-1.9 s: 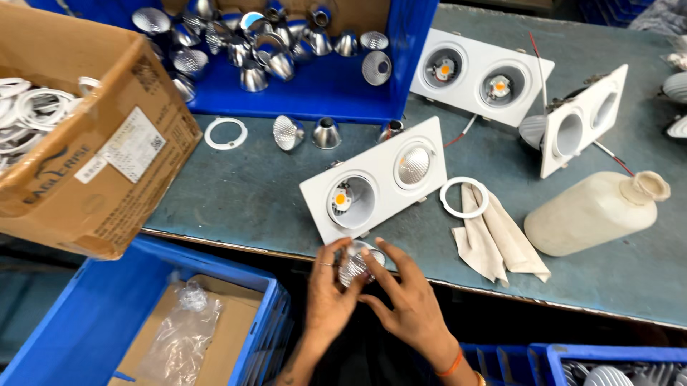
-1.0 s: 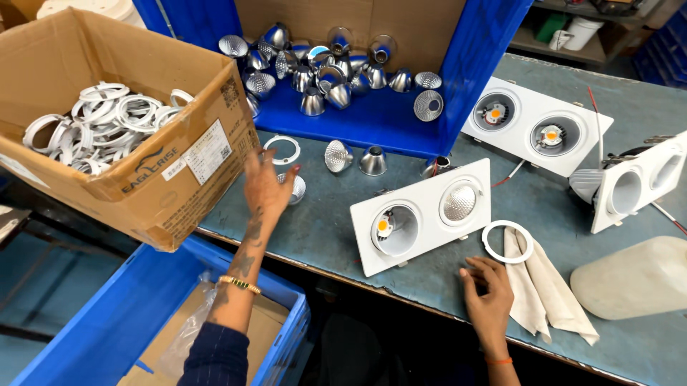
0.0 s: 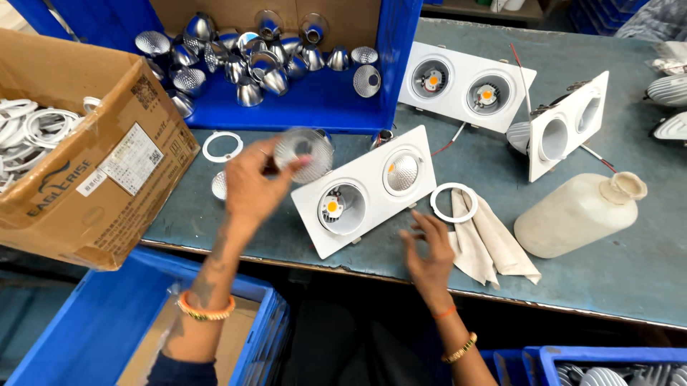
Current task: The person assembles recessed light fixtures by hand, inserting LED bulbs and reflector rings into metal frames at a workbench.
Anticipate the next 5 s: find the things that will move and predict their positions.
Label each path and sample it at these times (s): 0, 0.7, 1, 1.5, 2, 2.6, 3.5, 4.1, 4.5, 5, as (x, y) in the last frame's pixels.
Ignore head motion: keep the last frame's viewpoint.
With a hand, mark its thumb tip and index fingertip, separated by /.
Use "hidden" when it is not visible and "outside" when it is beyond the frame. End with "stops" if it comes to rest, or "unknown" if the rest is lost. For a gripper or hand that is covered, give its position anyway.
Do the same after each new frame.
white twin-socket light fixture: (366, 191) (366, 191) (366, 190) (388, 207) (387, 210) stops
faceted silver reflector cup: (303, 154) (396, 213) (386, 217) (368, 223) (396, 218) (387, 222) (337, 213) (334, 213) (340, 214) (340, 214)
left hand: (310, 163)/(291, 137) (317, 191)/(287, 170) (327, 195)/(325, 194) (332, 187)/(334, 197) (329, 221)/(320, 208) (329, 221)/(321, 215) (338, 227)/(320, 214) (343, 226)/(319, 219) (342, 223)/(326, 218) (336, 223)/(325, 215)
right hand: (403, 231)/(414, 211) (379, 232)/(404, 186) (370, 239)/(394, 189) (354, 248)/(367, 196) (380, 240)/(406, 190) (371, 240)/(396, 194) (349, 229)/(340, 192) (348, 227)/(334, 194) (357, 222)/(357, 199) (358, 220)/(358, 203)

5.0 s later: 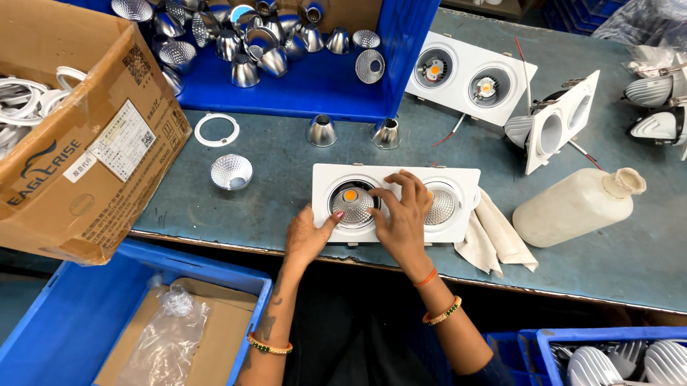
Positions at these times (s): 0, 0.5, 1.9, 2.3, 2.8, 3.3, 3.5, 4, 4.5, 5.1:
left hand: (342, 214)/(328, 206) (346, 215)/(325, 214) (346, 212)/(324, 201) (343, 208)/(319, 191) (343, 206)/(320, 190) (345, 197)/(324, 191) (345, 194)/(329, 190) (345, 193)/(330, 191) (346, 191)/(332, 192) (349, 190)/(329, 184)
right hand: (369, 211)/(371, 194) (374, 204)/(366, 187) (369, 195)/(372, 159) (368, 193)/(373, 159) (369, 205)/(373, 158) (367, 204)/(373, 159) (367, 205)/(375, 162) (364, 213)/(379, 168) stops

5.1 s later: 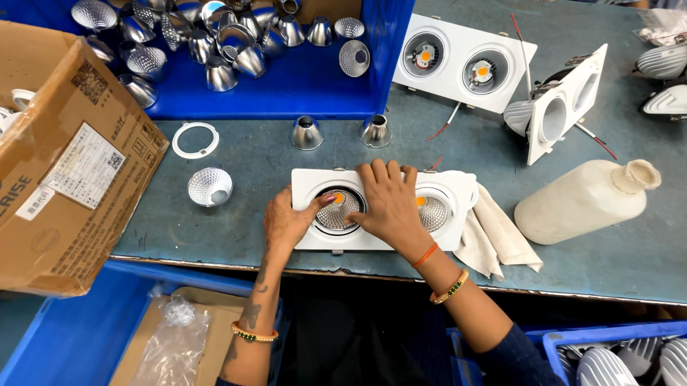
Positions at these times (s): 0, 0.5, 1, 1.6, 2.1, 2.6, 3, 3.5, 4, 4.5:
white plastic retaining ring: (195, 140) (195, 140) (195, 140) (202, 139) (168, 100) (371, 229) (458, 255) (450, 275) (375, 259) (353, 239)
left hand: (334, 198)/(313, 191) (309, 185)/(310, 197) (260, 199)/(269, 210) (207, 146)/(206, 143) (159, 105)/(158, 99) (344, 247)/(347, 239) (352, 209)/(349, 194) (341, 244)/(343, 237) (351, 272)/(353, 267) (332, 259)/(340, 252)
right hand: (346, 222)/(359, 172) (346, 225)/(358, 165) (384, 191)/(391, 168) (452, 228)/(465, 219) (450, 228)/(464, 220) (389, 250)/(382, 230) (475, 258)/(467, 245) (475, 278)/(474, 261) (397, 259)/(400, 236) (371, 236)/(370, 216)

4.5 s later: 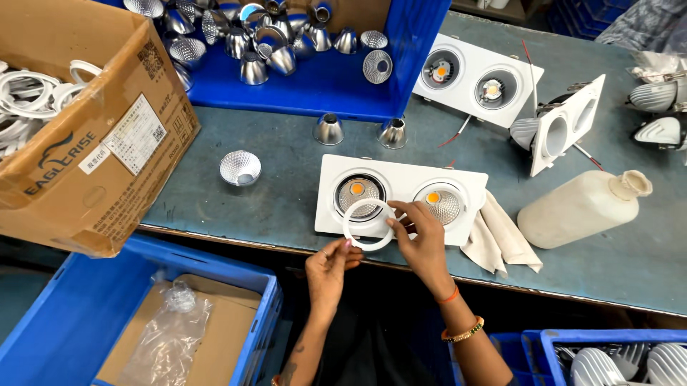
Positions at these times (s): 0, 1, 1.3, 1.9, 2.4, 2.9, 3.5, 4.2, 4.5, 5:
white plastic retaining ring: (369, 224) (365, 200) (366, 199) (363, 198) (364, 198) (363, 197) (363, 193) (364, 194) (358, 199) (356, 195)
left hand: (347, 244)/(353, 239) (346, 188)/(343, 183) (347, 188)/(342, 183) (345, 186)/(328, 160) (348, 190)/(333, 167) (346, 189)/(334, 174) (334, 183)/(336, 176) (331, 183)/(332, 178) (328, 192)/(330, 186) (329, 193)/(333, 184)
right hand: (388, 221)/(388, 202) (379, 218)/(392, 194) (381, 216)/(393, 196) (379, 215)/(398, 199) (379, 214)/(413, 171) (376, 215)/(405, 160) (370, 222)/(350, 176) (362, 219)/(365, 168) (360, 220)/(361, 177) (360, 219)/(357, 173)

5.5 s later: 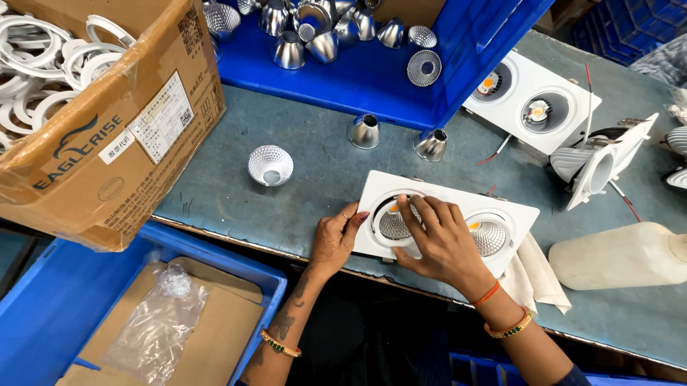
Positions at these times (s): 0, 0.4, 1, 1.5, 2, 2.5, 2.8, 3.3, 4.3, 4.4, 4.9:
white twin-socket light fixture: (442, 225) (441, 225) (444, 226) (449, 193) (452, 197) stops
faceted silver reflector cup: (397, 220) (397, 220) (397, 220) (411, 180) stops
white plastic retaining ring: (399, 221) (399, 222) (402, 226) (415, 183) (421, 185) (420, 186) (419, 182) stops
left hand: (366, 212)/(368, 200) (366, 213)/(368, 201) (367, 213)/(369, 200) (377, 166)/(374, 173) (377, 168)/(372, 173) (376, 168)/(371, 174) (376, 165)/(373, 170) (420, 150)/(405, 140) (393, 147)/(407, 143) stops
right hand: (397, 247)/(402, 194) (398, 248)/(406, 193) (398, 252)/(411, 198) (422, 209)/(418, 155) (424, 213)/(409, 157) (423, 214)/(408, 159) (417, 210)/(410, 158) (412, 212)/(419, 149) (412, 205)/(413, 155) (410, 205)/(411, 157) (418, 213)/(412, 158)

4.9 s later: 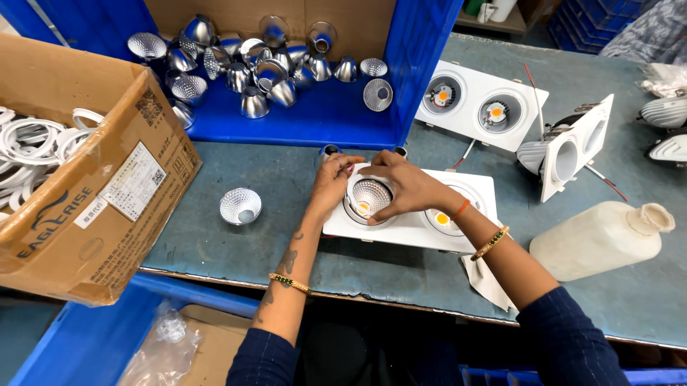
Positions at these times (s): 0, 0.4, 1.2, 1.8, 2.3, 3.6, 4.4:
right hand: (373, 225)/(361, 175) (375, 225)/(365, 169) (372, 232)/(362, 173) (372, 230)/(362, 159) (375, 232)/(362, 176) (367, 228)/(366, 174) (372, 230)/(361, 179)

